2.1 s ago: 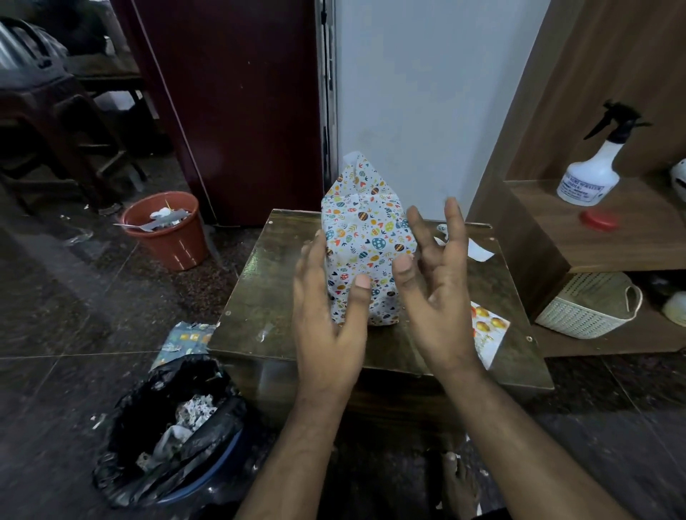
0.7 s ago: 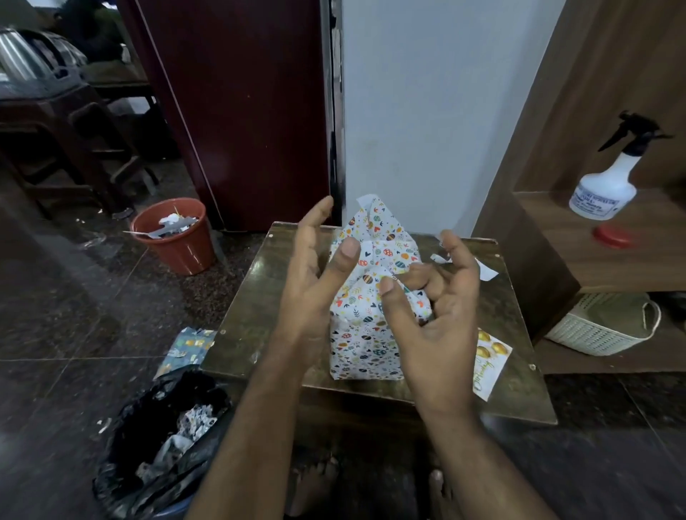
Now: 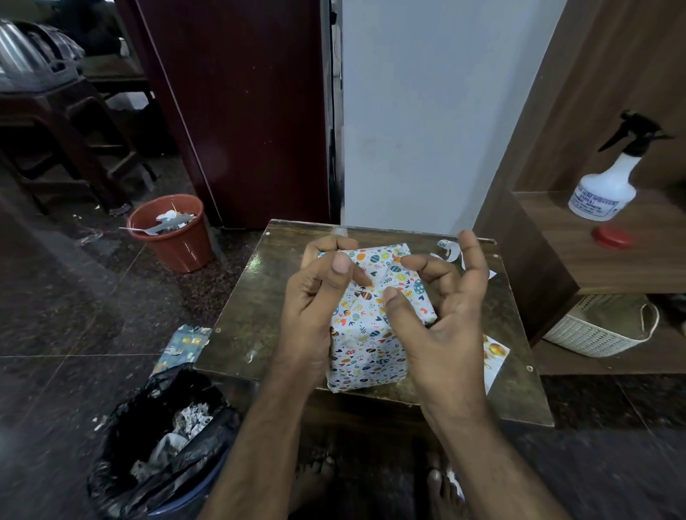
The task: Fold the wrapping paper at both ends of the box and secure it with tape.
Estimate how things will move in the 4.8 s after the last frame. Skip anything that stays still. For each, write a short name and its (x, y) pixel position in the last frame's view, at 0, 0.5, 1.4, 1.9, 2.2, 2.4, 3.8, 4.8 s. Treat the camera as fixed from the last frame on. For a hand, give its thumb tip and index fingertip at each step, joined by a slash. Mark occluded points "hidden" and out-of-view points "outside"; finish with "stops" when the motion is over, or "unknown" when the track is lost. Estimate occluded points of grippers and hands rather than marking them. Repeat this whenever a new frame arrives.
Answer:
box wrapped in patterned paper: (375, 314) (366, 313) (371, 318) (376, 319) (374, 319) (374, 319) (385, 313) (360, 289)
left hand: (349, 249)/(369, 281) (348, 279)/(371, 293) (347, 298)/(371, 298) (350, 298)/(366, 296) (352, 298)/(360, 286) (358, 293)/(370, 292) (364, 313)/(333, 245) (317, 265)/(362, 248)
right hand: (388, 290)/(460, 229) (386, 256)/(395, 228) (382, 245)/(373, 280) (368, 273)/(373, 281) (367, 278)/(373, 282) (368, 277)/(374, 275) (466, 267)/(431, 249) (344, 389)/(387, 267)

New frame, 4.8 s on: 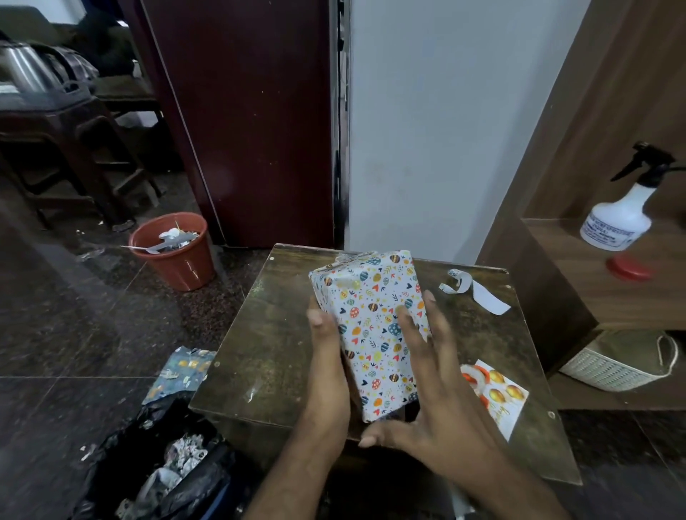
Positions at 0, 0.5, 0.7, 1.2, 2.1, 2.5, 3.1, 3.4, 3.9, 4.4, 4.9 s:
box wrapped in patterned paper: (372, 330) (410, 325) (424, 303) (377, 307) stops
small roll of clear tape: hidden hidden hidden hidden hidden (467, 368) (430, 399) (438, 387) (448, 420) (452, 443) (429, 428)
left hand: (326, 304)/(373, 284) (322, 325)/(374, 289) (359, 334)/(381, 290) (377, 323)/(356, 291) (446, 366)/(431, 334) (465, 375)/(458, 348) (440, 428)/(414, 355) (447, 398)/(437, 344) (484, 409)/(456, 430) (464, 410)/(464, 412) (437, 397)/(455, 380)
right hand: (353, 441)/(400, 306) (463, 349)/(462, 281) (481, 348)/(470, 280) (395, 358)/(405, 314) (455, 375)/(473, 374) (454, 382)/(467, 371) (426, 414)/(425, 411) (456, 368)/(444, 384) (469, 365)/(457, 379) (457, 367)/(452, 378) (483, 392)/(465, 373)

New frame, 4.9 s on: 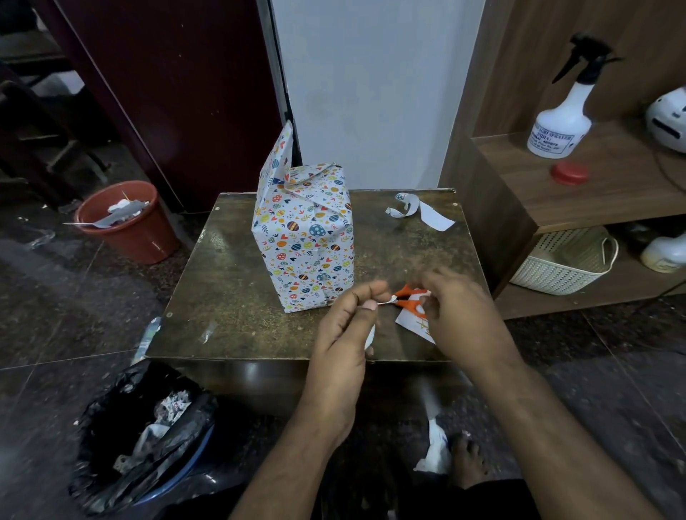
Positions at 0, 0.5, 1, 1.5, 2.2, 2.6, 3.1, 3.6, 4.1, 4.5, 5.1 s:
small roll of clear tape: (370, 335) (372, 334) (366, 336) (357, 334) (364, 336) (368, 335) (367, 337) (364, 330) (369, 331) (371, 326) (391, 310)
orange-handled scissors: (407, 299) (407, 310) (421, 287) (420, 335) (420, 338) (417, 342) (420, 338) (422, 306) (403, 296) stops
left hand: (376, 306)/(391, 289) (387, 331)/(387, 288) (386, 346)/(372, 287) (376, 348)/(362, 285) (387, 353)/(375, 287) (387, 351)/(376, 284) (386, 354)/(376, 288) (384, 348)/(371, 282) (387, 349)/(375, 287) (400, 339)/(362, 263) (417, 330)/(377, 256)
right hand: (426, 300)/(410, 286) (413, 317)/(415, 295) (417, 302)/(422, 288) (420, 351)/(404, 324) (428, 359)/(405, 335) (425, 366)/(406, 346) (431, 357)/(407, 341) (423, 324)/(424, 293) (389, 277)/(396, 313) (372, 302)/(373, 309) (406, 273)/(408, 307)

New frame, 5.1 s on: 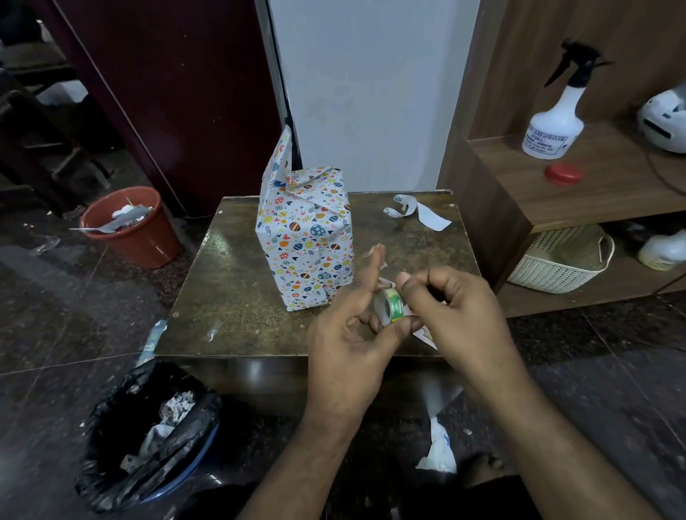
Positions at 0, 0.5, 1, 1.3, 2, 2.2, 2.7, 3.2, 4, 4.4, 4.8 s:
box wrapped in patterned paper: (307, 236) (307, 236) (307, 236) (307, 236) (308, 237) (317, 263) (329, 282) (339, 302) (353, 319) (352, 321) (348, 327)
small roll of clear tape: (389, 306) (416, 273) (398, 289) stops
left hand: (414, 325)/(375, 254) (424, 312)/(383, 239) (353, 287)/(355, 260) (328, 290)/(331, 262) (310, 274)/(268, 225) (298, 275)/(248, 222) (312, 278)/(321, 257) (296, 277)/(297, 262) (314, 297)/(341, 272) (311, 308)/(340, 289) (308, 317)/(339, 272)
right hand: (402, 270)/(406, 303) (406, 284)/(417, 293) (393, 259)/(388, 275) (355, 274)/(354, 288) (347, 251)/(391, 190) (343, 257)/(401, 184) (373, 245)/(405, 195) (342, 260)/(382, 184) (370, 244)/(363, 245) (366, 258)/(362, 261) (358, 257)/(359, 267)

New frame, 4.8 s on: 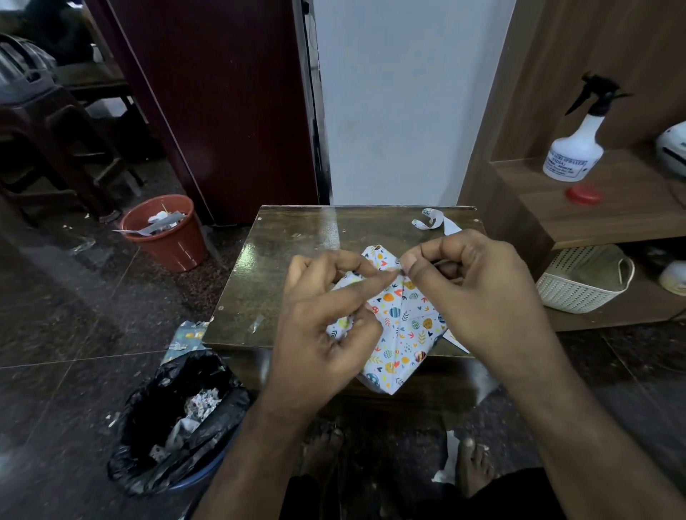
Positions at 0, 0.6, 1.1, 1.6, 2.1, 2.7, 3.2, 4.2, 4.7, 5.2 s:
box wrapped in patterned paper: (391, 318) (386, 318) (389, 321) (389, 319) (381, 295) (371, 258) (359, 256) (351, 250) (339, 265) (344, 270)
left hand: (362, 304)/(391, 267) (359, 303)/(388, 283) (362, 308)/(393, 274) (362, 306)/(386, 287) (333, 278)/(341, 273) (360, 277)/(336, 248) (342, 287)/(328, 246) (303, 257)/(288, 241) (263, 257)/(278, 243) (301, 257)/(282, 247)
right hand: (406, 255)/(406, 264) (402, 256)/(402, 262) (400, 261)/(400, 264) (396, 255)/(404, 231) (433, 266)/(405, 269) (403, 266)/(396, 253) (400, 259)/(382, 265) (393, 276)/(409, 231) (381, 289)/(391, 243) (415, 260)/(408, 246)

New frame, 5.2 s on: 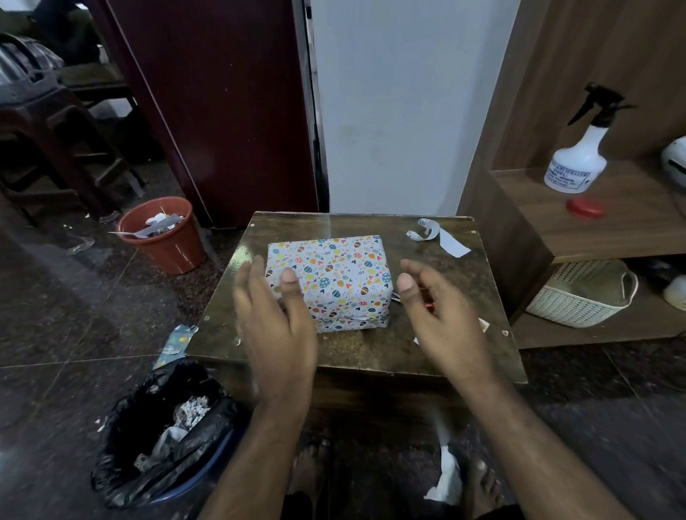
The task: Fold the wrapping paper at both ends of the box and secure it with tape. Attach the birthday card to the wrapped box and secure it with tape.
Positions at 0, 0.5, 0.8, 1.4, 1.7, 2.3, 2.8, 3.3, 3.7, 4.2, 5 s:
small roll of clear tape: (429, 304) (429, 304) (429, 304) (429, 304) (416, 301) (395, 296) hidden hidden hidden hidden hidden
orange-handled scissors: (418, 303) (418, 303) (418, 303) (418, 303) (440, 298) (433, 302) (431, 301) (428, 299) (428, 299) (428, 299) hidden
birthday card with gold balloons: (461, 327) (461, 327) (461, 327) (461, 327) (481, 312) (504, 285) (469, 283) (467, 327) (472, 314) (473, 294) (458, 296)
left hand: (284, 271)/(268, 259) (282, 309)/(267, 279) (274, 306)/(259, 280) (399, 307)/(412, 279) (447, 313)/(464, 301) (438, 318)/(438, 299) (428, 291)/(412, 252) (415, 307)/(406, 248) (416, 306)/(405, 249) (422, 311)/(430, 246) (412, 305)/(435, 287)
right hand: (404, 276)/(399, 260) (390, 308)/(387, 285) (395, 301)/(386, 290) (462, 302)/(457, 288) (452, 341)/(469, 311) (488, 290)/(491, 281) (461, 277)/(463, 254) (437, 300)/(421, 304) (426, 298)/(412, 291) (439, 279)/(439, 295) (446, 266)/(428, 270)

